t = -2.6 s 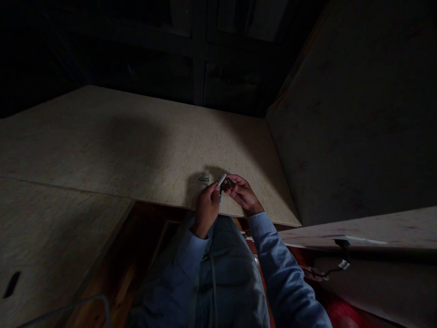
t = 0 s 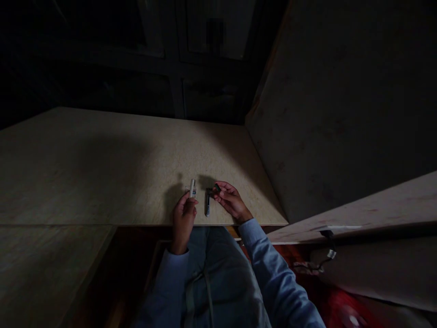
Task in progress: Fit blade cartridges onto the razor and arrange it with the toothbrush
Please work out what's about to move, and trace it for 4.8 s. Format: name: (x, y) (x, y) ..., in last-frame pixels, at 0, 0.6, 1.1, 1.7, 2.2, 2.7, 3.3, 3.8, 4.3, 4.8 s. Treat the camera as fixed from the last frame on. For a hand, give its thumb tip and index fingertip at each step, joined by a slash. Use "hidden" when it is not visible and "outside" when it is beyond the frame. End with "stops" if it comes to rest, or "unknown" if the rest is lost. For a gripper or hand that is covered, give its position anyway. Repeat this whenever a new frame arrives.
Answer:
white toothbrush: (192, 190) (193, 191) (192, 191) (191, 191) (190, 191) (189, 192) (185, 193) (182, 201) (179, 208) (246, 196)
dark blade cartridge: (216, 189) (264, 200) (269, 198) stops
left hand: (197, 199)/(194, 194) (197, 200)/(194, 195) (197, 200)/(193, 195) (194, 199)/(191, 195) (194, 200)/(190, 196) (193, 200)/(189, 195) (188, 200)/(186, 196) (186, 197)/(186, 197) (179, 195)/(183, 201) (252, 182)/(249, 189)
right hand: (220, 194)/(217, 184) (262, 205)/(265, 198) (264, 200)/(262, 197) (272, 202)/(269, 199) (273, 204)/(270, 204) (272, 202)/(270, 203) (231, 214)/(227, 213) (223, 213)/(221, 212) (224, 213)/(223, 211) (226, 216)/(224, 215)

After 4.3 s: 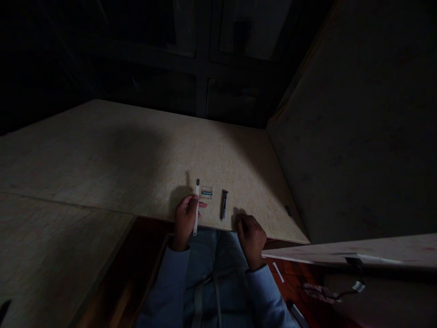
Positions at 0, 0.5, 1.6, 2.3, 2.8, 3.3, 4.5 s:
white toothbrush: (197, 208) (266, 205) stops
left hand: (199, 195)/(200, 200) (275, 192)/(269, 198) (237, 188)/(235, 194) (208, 195)/(211, 193) (205, 193)/(209, 195) (211, 193)/(208, 188) (212, 199)/(212, 192)
right hand: (240, 219)/(237, 217) (241, 223)/(238, 221) (240, 224)/(237, 223) (239, 220)/(238, 220) (239, 221)/(238, 221) (241, 220)/(237, 220) (223, 204)/(225, 202)

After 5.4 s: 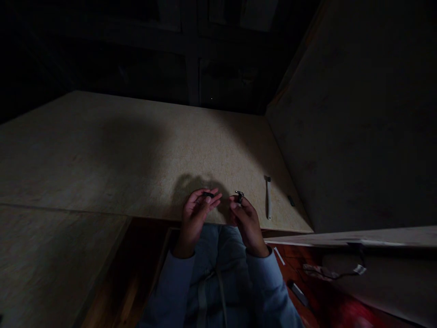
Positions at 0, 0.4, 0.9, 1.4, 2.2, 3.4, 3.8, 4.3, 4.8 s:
black and silver razor handle: (239, 200) (236, 209) (239, 213) (241, 217) (232, 206) (229, 209) stops
blade cartridge with green strip: (209, 195) (218, 202) (224, 204) (226, 209) (220, 201) (223, 202) stops
left hand: (212, 198)/(209, 193) (220, 204)/(218, 199) (218, 201)/(221, 199) (222, 207)/(226, 203) (218, 207)/(219, 194) (223, 211)/(222, 196) stops
right hand: (231, 204)/(228, 199) (223, 208)/(223, 197) (230, 210)/(224, 202) (234, 211)/(227, 206) (235, 210)/(227, 206) (231, 212)/(224, 204) (232, 214)/(224, 205) (232, 213)/(225, 204) (229, 214)/(222, 206)

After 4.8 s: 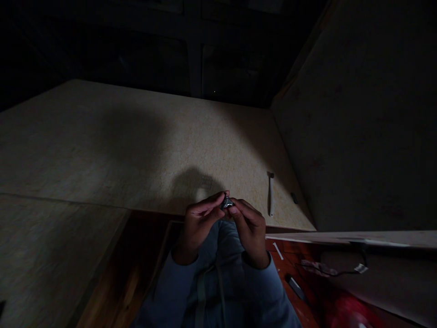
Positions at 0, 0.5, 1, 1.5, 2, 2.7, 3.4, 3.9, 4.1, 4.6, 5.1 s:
black and silver razor handle: (230, 206) (231, 207) (233, 205) (233, 207) (233, 211) (231, 215) (231, 212) (231, 211) (231, 211) (253, 207) (268, 209)
blade cartridge with green strip: (225, 200) (226, 202) (228, 200) (228, 202) (228, 207) (226, 212) (226, 207) (226, 207) (226, 207) (248, 199) (263, 195)
left hand: (226, 210)/(223, 195) (226, 209)/(226, 198) (230, 208)/(229, 194) (228, 210)/(227, 191) (229, 216)/(230, 199) (225, 218)/(231, 202) (222, 215)/(227, 197) (224, 215)/(226, 196) (223, 216)/(227, 198) (212, 200)/(215, 192) (217, 198)/(216, 194)
right hand: (230, 210)/(222, 202) (230, 210)/(224, 202) (234, 208)/(228, 203) (235, 210)/(227, 206) (236, 214)/(227, 207) (233, 217)/(225, 220) (233, 217)/(225, 207) (232, 216)/(228, 207) (233, 216)/(227, 208) (253, 207)/(244, 209) (267, 201)/(253, 199)

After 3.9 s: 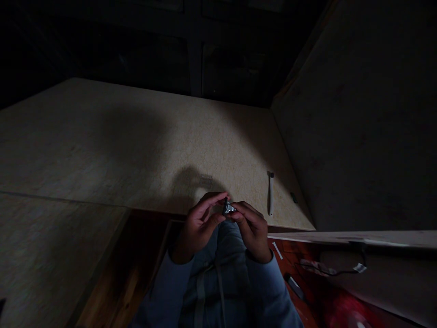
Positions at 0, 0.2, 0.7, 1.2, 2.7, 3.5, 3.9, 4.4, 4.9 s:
black and silver razor handle: (231, 210) (231, 210) (253, 206) (270, 207) (290, 191) (287, 194) stops
blade cartridge with green strip: (226, 206) (226, 206) (248, 198) (263, 195) (281, 184) stops
left hand: (224, 215)/(226, 195) (223, 216)/(227, 197) (211, 199)/(215, 191) (217, 197)/(216, 193) (214, 194)/(209, 192) (205, 193)/(202, 191) (204, 193)/(201, 191) (202, 186)/(201, 169) (214, 190)/(215, 172)
right hand: (232, 215)/(227, 206) (233, 215)/(227, 207) (253, 206)/(244, 208) (267, 201)/(253, 198) (281, 190)/(278, 188) (269, 202)/(267, 200) (270, 206)/(269, 203) (266, 211)/(261, 205) (249, 217)/(244, 212)

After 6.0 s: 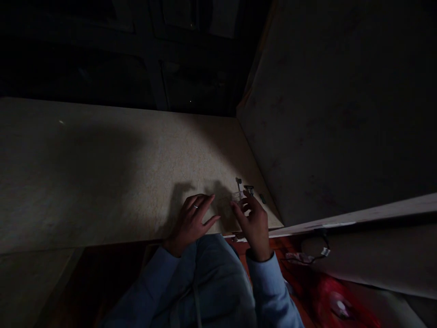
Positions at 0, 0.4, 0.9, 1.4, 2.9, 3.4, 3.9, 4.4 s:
left hand: (216, 214)/(216, 196) (200, 205)/(201, 198) (201, 208)/(205, 204) (201, 208)/(205, 204) (200, 207)/(204, 204) (200, 207)/(204, 204) (195, 204)/(198, 202) (179, 209)/(181, 204)
right hand: (233, 202)/(241, 193) (261, 189)/(262, 191) (263, 191)/(259, 192) (267, 199)/(266, 200) (259, 195)/(256, 192) (262, 196)/(260, 195) (217, 218)/(209, 215) (197, 217)/(194, 217)

